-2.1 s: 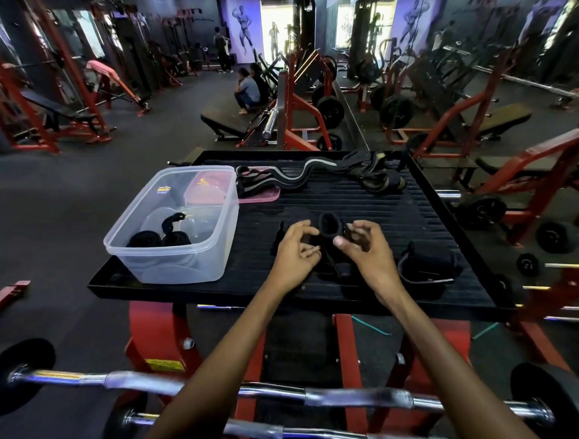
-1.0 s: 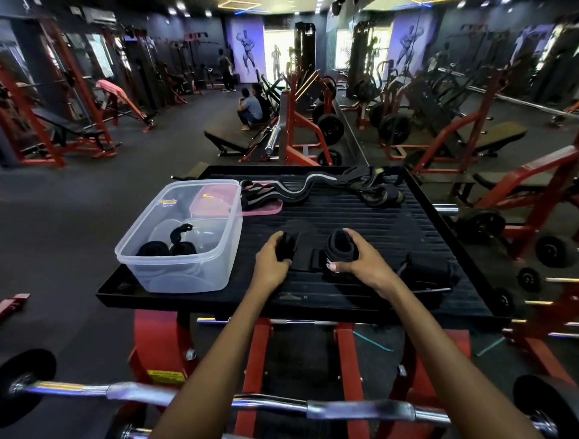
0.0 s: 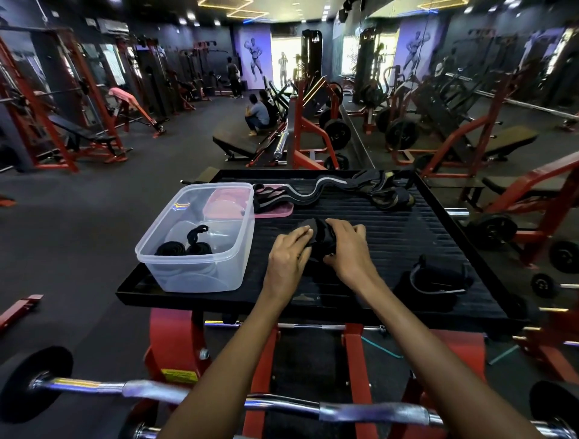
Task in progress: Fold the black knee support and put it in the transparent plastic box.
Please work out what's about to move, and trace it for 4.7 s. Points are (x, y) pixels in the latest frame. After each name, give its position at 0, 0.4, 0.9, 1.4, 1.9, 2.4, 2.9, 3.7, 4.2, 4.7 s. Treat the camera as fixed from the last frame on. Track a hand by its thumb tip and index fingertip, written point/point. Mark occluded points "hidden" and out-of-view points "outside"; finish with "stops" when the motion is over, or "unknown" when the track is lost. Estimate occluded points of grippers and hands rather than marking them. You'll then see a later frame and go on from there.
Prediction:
black knee support: (320, 238) (321, 252) (305, 242) (316, 230) (301, 243) (305, 243) (301, 245) (309, 248) (309, 248) (312, 252)
left hand: (305, 245)/(306, 229) (311, 248)/(309, 236) (288, 229)/(305, 235) (299, 233)/(311, 237) (306, 233)/(302, 234) (290, 230)/(286, 237) (301, 235)/(286, 234) (306, 241)/(295, 227) (298, 252)/(291, 228) (306, 243)/(300, 222)
right hand: (326, 253)/(328, 218) (334, 250)/(312, 231) (319, 236)/(291, 228) (311, 250)/(321, 220) (312, 254)/(322, 242) (307, 264)/(321, 231) (308, 268)/(314, 230) (311, 270)/(316, 229) (306, 272)/(317, 240) (321, 256)/(319, 250)

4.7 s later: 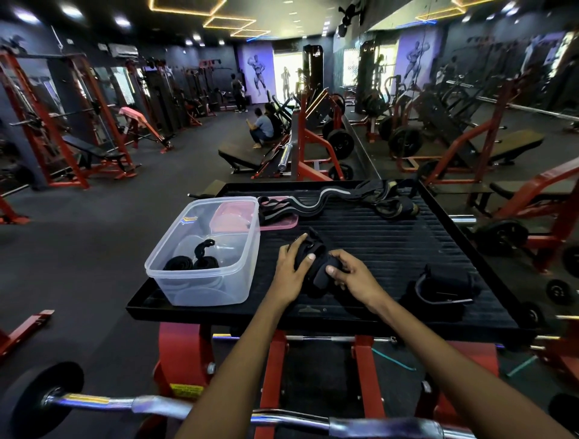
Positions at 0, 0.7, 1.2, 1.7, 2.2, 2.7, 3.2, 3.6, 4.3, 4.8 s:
black knee support: (318, 263) (323, 261) (325, 263) (332, 263) (328, 259) (326, 265) (325, 271) (308, 279) (312, 283) (315, 278)
black knee support with grey trim: (446, 286) (446, 286) (446, 286) (446, 286) (446, 286) (446, 286) (446, 286) (446, 286) (403, 281) (357, 280)
left hand: (311, 255)/(304, 234) (328, 270)/(324, 244) (330, 274)/(319, 243) (334, 282)/(333, 240) (310, 248)/(326, 251) (326, 273)/(324, 259) (327, 271)/(321, 258) (319, 297)/(301, 267) (324, 305)/(304, 269) (324, 304)/(305, 263)
right hand: (326, 268)/(324, 261) (337, 258)/(345, 260) (336, 255)/(334, 240) (341, 239)/(327, 254) (332, 250)/(326, 244) (329, 255)/(322, 256) (327, 252)/(322, 258) (311, 259)/(324, 262) (379, 304)/(380, 258) (357, 310)/(360, 254)

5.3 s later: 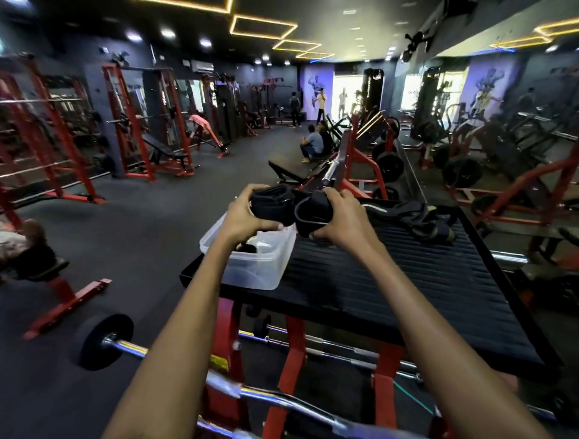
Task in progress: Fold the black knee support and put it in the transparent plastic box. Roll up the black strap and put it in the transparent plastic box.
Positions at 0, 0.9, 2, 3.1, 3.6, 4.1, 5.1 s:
black knee support: (272, 205) (235, 218) (232, 237) stops
black knee support with grey trim: (314, 214) (259, 217) (263, 240) stops
black strap with grey stripe: (375, 211) (375, 211) (375, 211) (375, 211) (375, 211) (349, 233) (351, 270)
left hand: (277, 227)/(266, 192) (238, 235)/(234, 211) (234, 218)/(241, 210) (341, 258)/(342, 252) (334, 260)/(329, 252) (335, 252)/(331, 247) (334, 279)/(331, 260)
right hand: (305, 237)/(317, 192) (260, 238)/(268, 211) (260, 223)/(265, 211) (369, 262)/(369, 257) (363, 222)/(356, 205) (363, 240)/(366, 238) (360, 298)/(365, 270)

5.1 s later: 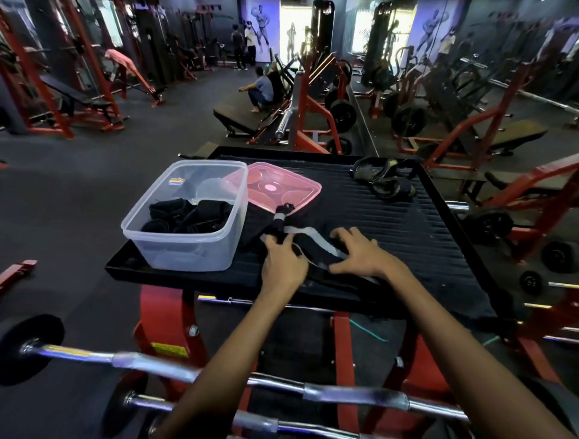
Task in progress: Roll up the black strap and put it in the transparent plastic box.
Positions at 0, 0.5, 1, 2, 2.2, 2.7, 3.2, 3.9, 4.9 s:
black strap with grey stripe: (317, 240) (321, 229) (313, 219) (309, 214) (309, 213) (313, 207) (314, 211) (316, 206) (318, 208)
left hand: (299, 253)/(294, 231) (293, 214)/(301, 222) (295, 226)/(287, 209) (298, 208)/(296, 196) (301, 197)/(296, 194) (305, 197)/(304, 189) (306, 203)/(306, 195) (309, 199)/(304, 193) (305, 209)/(304, 191)
right hand: (327, 269)/(331, 237) (323, 261)/(328, 219) (317, 223)/(320, 198) (308, 198)/(314, 192) (305, 196)/(310, 184) (314, 190)/(313, 189) (314, 190)/(313, 192) (314, 191)/(316, 188) (315, 185)/(324, 193)

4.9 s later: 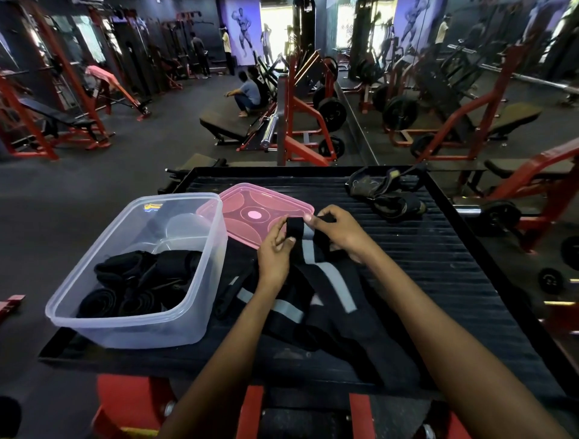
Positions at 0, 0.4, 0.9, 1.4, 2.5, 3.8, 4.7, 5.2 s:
black strap with grey stripe: (310, 246) (340, 252) (338, 247) (334, 245) (328, 237) (322, 221) (338, 232) (333, 231)
left hand: (296, 244)/(293, 221) (324, 229)/(327, 229) (324, 227)/(325, 220) (317, 230)/(314, 217) (312, 220)/(307, 216) (309, 226)/(306, 213) (341, 236)/(336, 219) (338, 251)/(328, 222)
right hand: (305, 216)/(316, 223) (333, 222)/(339, 224) (337, 213)/(334, 219) (332, 219)/(332, 218) (331, 221)/(330, 211) (333, 218)/(331, 219) (344, 212)/(336, 224) (333, 246)/(333, 219)

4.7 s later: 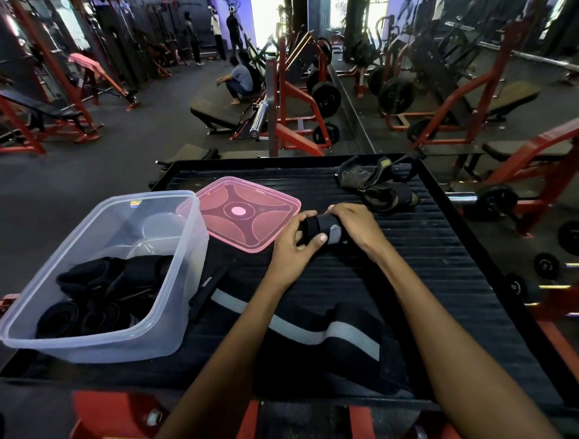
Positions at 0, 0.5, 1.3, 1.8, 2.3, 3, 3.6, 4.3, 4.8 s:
black strap with grey stripe: (322, 230) (317, 230) (315, 245) stops
black strap with grey stripe: (300, 334) (300, 334) (300, 334) (282, 332) (295, 345) (284, 373) (264, 358) stops
left hand: (326, 235)/(321, 215) (323, 249)/(313, 219) (289, 287)/(287, 261) (220, 301)/(211, 271) (212, 283)/(226, 264) (239, 280)/(238, 269) (254, 278)/(255, 271) (257, 281)/(255, 269) (260, 285)/(262, 272)
right hand: (330, 208)/(322, 221) (318, 245)/(317, 216) (320, 265)/(327, 268) (282, 310)/(306, 287) (305, 318)/(320, 281) (254, 328)/(294, 324) (274, 282)/(273, 274) (276, 273)/(271, 272) (275, 279)/(272, 277)

